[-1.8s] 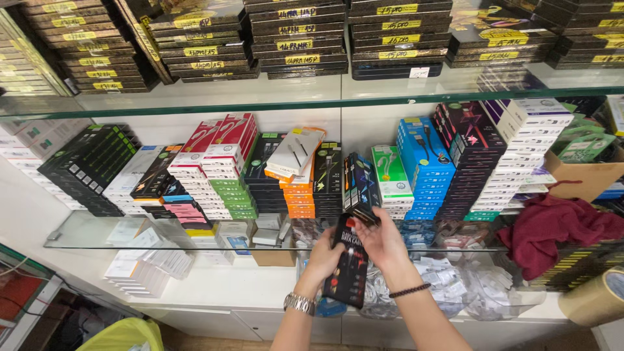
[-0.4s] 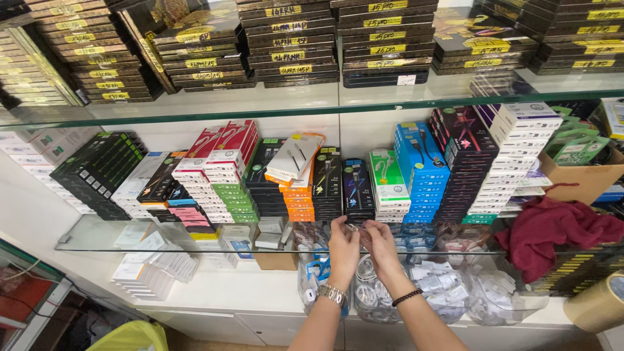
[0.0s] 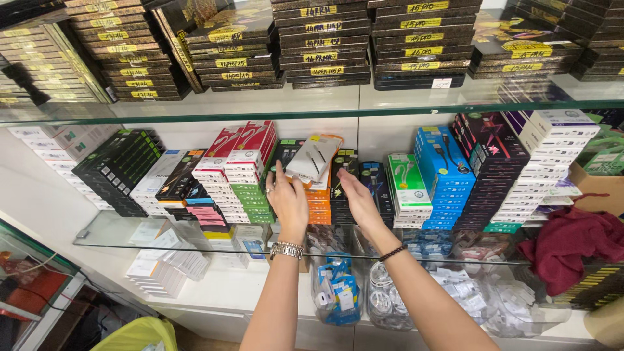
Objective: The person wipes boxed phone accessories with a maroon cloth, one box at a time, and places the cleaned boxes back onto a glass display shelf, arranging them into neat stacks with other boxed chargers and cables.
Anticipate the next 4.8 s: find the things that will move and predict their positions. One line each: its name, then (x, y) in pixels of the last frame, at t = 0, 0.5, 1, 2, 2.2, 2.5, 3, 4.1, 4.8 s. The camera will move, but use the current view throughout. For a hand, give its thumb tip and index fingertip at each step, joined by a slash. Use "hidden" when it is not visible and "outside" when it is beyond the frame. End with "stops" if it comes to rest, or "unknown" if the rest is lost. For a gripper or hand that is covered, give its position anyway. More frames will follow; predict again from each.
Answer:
black and green cable box: (344, 172) (344, 172) (344, 172) (345, 208) (346, 208) (335, 259) (214, 242) (182, 218) (182, 218)
white cable box with yellow sticker: (312, 158) (315, 159) (315, 159) (315, 159) (315, 159) (315, 159) (315, 159) (315, 159) (323, 165)
stack of orange and white boxes: (318, 201) (318, 201) (318, 201) (318, 201) (318, 201) (318, 201) (318, 201) (322, 200) (330, 213)
left hand: (296, 177)/(278, 161) (326, 232)/(328, 224) (339, 237)/(334, 223) (316, 228)/(324, 235) (339, 222)/(341, 222) (322, 285)/(321, 272) (219, 253)/(213, 259) (305, 212)/(317, 220) (297, 188)/(297, 180)
right hand: (344, 178)/(340, 170) (369, 226)/(359, 224) (353, 241)/(359, 225) (371, 233)/(363, 237) (365, 228)/(357, 227) (348, 292)/(350, 276) (238, 230)/(236, 238) (350, 200)/(340, 203) (350, 195)/(338, 195)

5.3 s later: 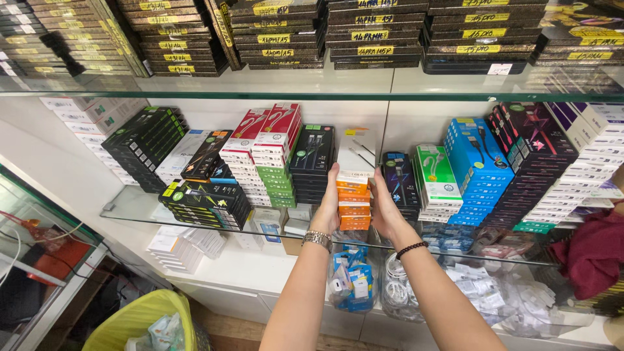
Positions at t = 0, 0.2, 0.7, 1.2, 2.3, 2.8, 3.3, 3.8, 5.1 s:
maroon cloth: (593, 253) (593, 253) (593, 253) (593, 253) (593, 253) (604, 260) (417, 263) (375, 227) (376, 228)
white cable box with yellow sticker: (357, 153) (366, 171) (395, 224) (522, 235) (522, 202) stops
stack of orange and white boxes: (354, 205) (364, 223) (407, 173) (494, 258) (502, 237) stops
left hand: (335, 165)/(362, 178) (341, 188)/(366, 194) (349, 254)/(371, 242) (455, 203)/(457, 209) (463, 231)/(419, 207) (540, 278)/(534, 276) (383, 231)/(383, 226) (342, 212)/(342, 205) (343, 214)/(343, 203)
right hand: (379, 171)/(357, 179) (392, 195)/(367, 195) (418, 278)/(416, 240) (489, 262)/(497, 253) (546, 244)/(581, 255) outside (423, 262)/(436, 230) (339, 227)/(344, 197) (352, 221)/(359, 197)

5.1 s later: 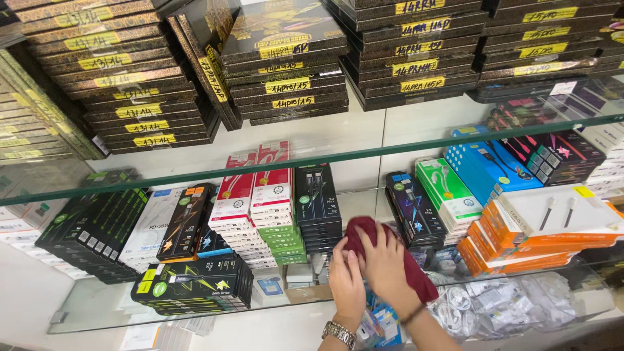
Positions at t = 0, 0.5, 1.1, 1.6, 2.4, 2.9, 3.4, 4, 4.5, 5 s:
maroon cloth: (385, 255) (379, 277) (352, 299) (406, 256) (395, 330) (380, 320) (443, 307) (435, 292) (376, 303) (362, 301)
black and green cable box: (187, 281) (187, 281) (214, 297) (389, 327) (317, 299) (340, 283) (358, 255) (372, 211) stops
left hand: (353, 253)/(348, 239) (237, 266)/(189, 285) (233, 306)/(209, 303) (383, 319)/(375, 306) (315, 297)/(310, 284) (331, 305)/(348, 280) (355, 251)/(339, 242) (382, 238)/(367, 216) (243, 269)/(186, 300) (217, 292)/(189, 297)
right hand: (359, 255)/(361, 227) (358, 287)/(349, 255) (352, 286)/(347, 253) (386, 254)/(402, 220) (382, 328)/(388, 288) (375, 348)/(375, 295) (432, 307)/(432, 266) (427, 298)/(429, 258) (371, 301)/(367, 261) (355, 294)/(355, 255)

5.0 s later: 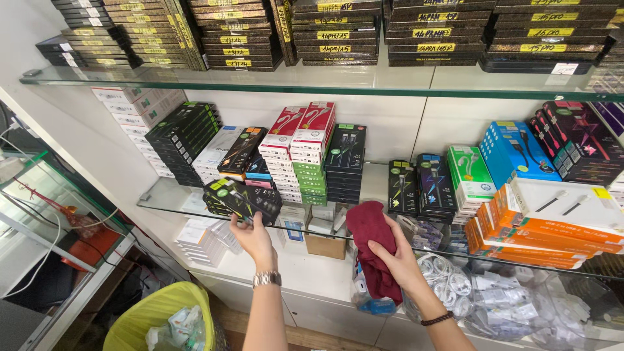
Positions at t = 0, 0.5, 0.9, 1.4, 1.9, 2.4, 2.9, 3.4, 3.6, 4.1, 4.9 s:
maroon cloth: (373, 248) (367, 251) (390, 235) (387, 266) (400, 264) (435, 262) (422, 254) (394, 252) (390, 253) (371, 246) (400, 236)
black and green cable box: (239, 200) (352, 226) (378, 264) (351, 242) (364, 226) (406, 180) stops
black and green cable box: hidden (242, 200) (242, 200) (242, 200) (242, 200) (242, 200) (242, 200) (240, 198) (238, 202) (370, 234) (378, 228)
left hand: (259, 213)/(238, 212) (327, 234)/(357, 228) (386, 265)/(373, 254) (340, 234)/(342, 231) (354, 220)/(361, 217) (402, 192)/(384, 177) (403, 197)/(384, 178) (249, 188)/(211, 214) (240, 197)/(225, 205) (344, 239)/(366, 233) (372, 238)/(369, 225)
right hand: (370, 243)/(378, 215) (357, 268)/(374, 240) (385, 234)/(406, 214) (382, 259)/(393, 240) (395, 263)/(415, 239) (432, 257)/(450, 241) (420, 250)/(432, 233) (392, 245)/(403, 225) (388, 245)/(398, 225) (364, 263)/(380, 229) (401, 228)/(416, 212)

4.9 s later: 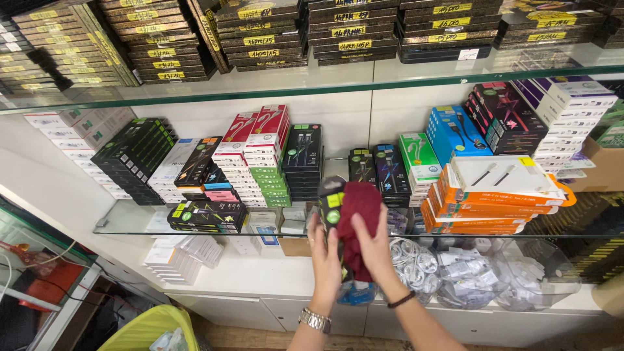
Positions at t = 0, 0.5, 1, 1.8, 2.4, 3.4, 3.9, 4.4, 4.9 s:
maroon cloth: (360, 224) (386, 258) (384, 255) (344, 248) (339, 245) (361, 245) (350, 233) (366, 238) (399, 249)
black and green cable box: (336, 219) (352, 177) (366, 168) stops
black and green cable box: (207, 214) (207, 214) (207, 214) (205, 221) (327, 227) (314, 208) (316, 196) (316, 205) (349, 176)
left hand: (332, 230)/(330, 218) (350, 170)/(337, 162) (369, 172)/(347, 157) (210, 219)/(191, 221) (310, 227)/(333, 221) (308, 194)/(309, 186) (297, 191)/(316, 183) (294, 196)/(313, 188) (351, 186)/(335, 174)
right hand: (360, 216)/(372, 199) (379, 253)/(392, 232) (381, 252)/(391, 232) (338, 245)/(346, 223) (330, 246)/(347, 215) (354, 231)/(365, 207) (343, 242)/(358, 210) (353, 229)/(364, 200) (397, 235)/(409, 220)

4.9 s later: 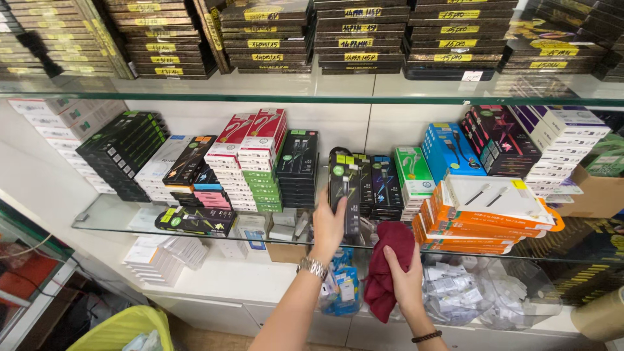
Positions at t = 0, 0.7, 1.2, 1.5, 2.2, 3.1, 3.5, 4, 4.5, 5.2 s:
maroon cloth: (389, 263) (387, 267) (344, 258) (321, 249) (348, 235) (386, 275) (420, 274) (456, 284) (385, 270) (348, 243)
black and green cable box: (344, 187) (358, 173) (355, 175) (355, 175) (355, 175) hidden hidden hidden hidden hidden
black and green cable box: (195, 220) (195, 220) (195, 219) (234, 244) (330, 255) (348, 173) (361, 167) (358, 171) stops
white cable box with yellow sticker: (489, 197) (489, 197) (489, 197) (489, 197) (489, 197) (489, 197) (489, 197) (495, 200) (353, 250) (327, 265)
left hand: (345, 196)/(329, 183) (353, 176)/(337, 166) (206, 216)/(178, 243) (240, 251)/(226, 243) (333, 259)/(324, 255) (350, 178)/(329, 163) (386, 169)/(375, 151) (478, 222)/(453, 167) (344, 236)/(352, 227) (320, 248)/(332, 245)
right hand: (388, 249)/(401, 234) (383, 250)/(392, 239) (339, 243)/(348, 226) (315, 243)/(327, 219) (345, 223)/(353, 202) (381, 258)/(392, 244) (425, 260)/(436, 248) (486, 274)/(489, 258) (378, 259)/(393, 232) (341, 245)/(353, 228)

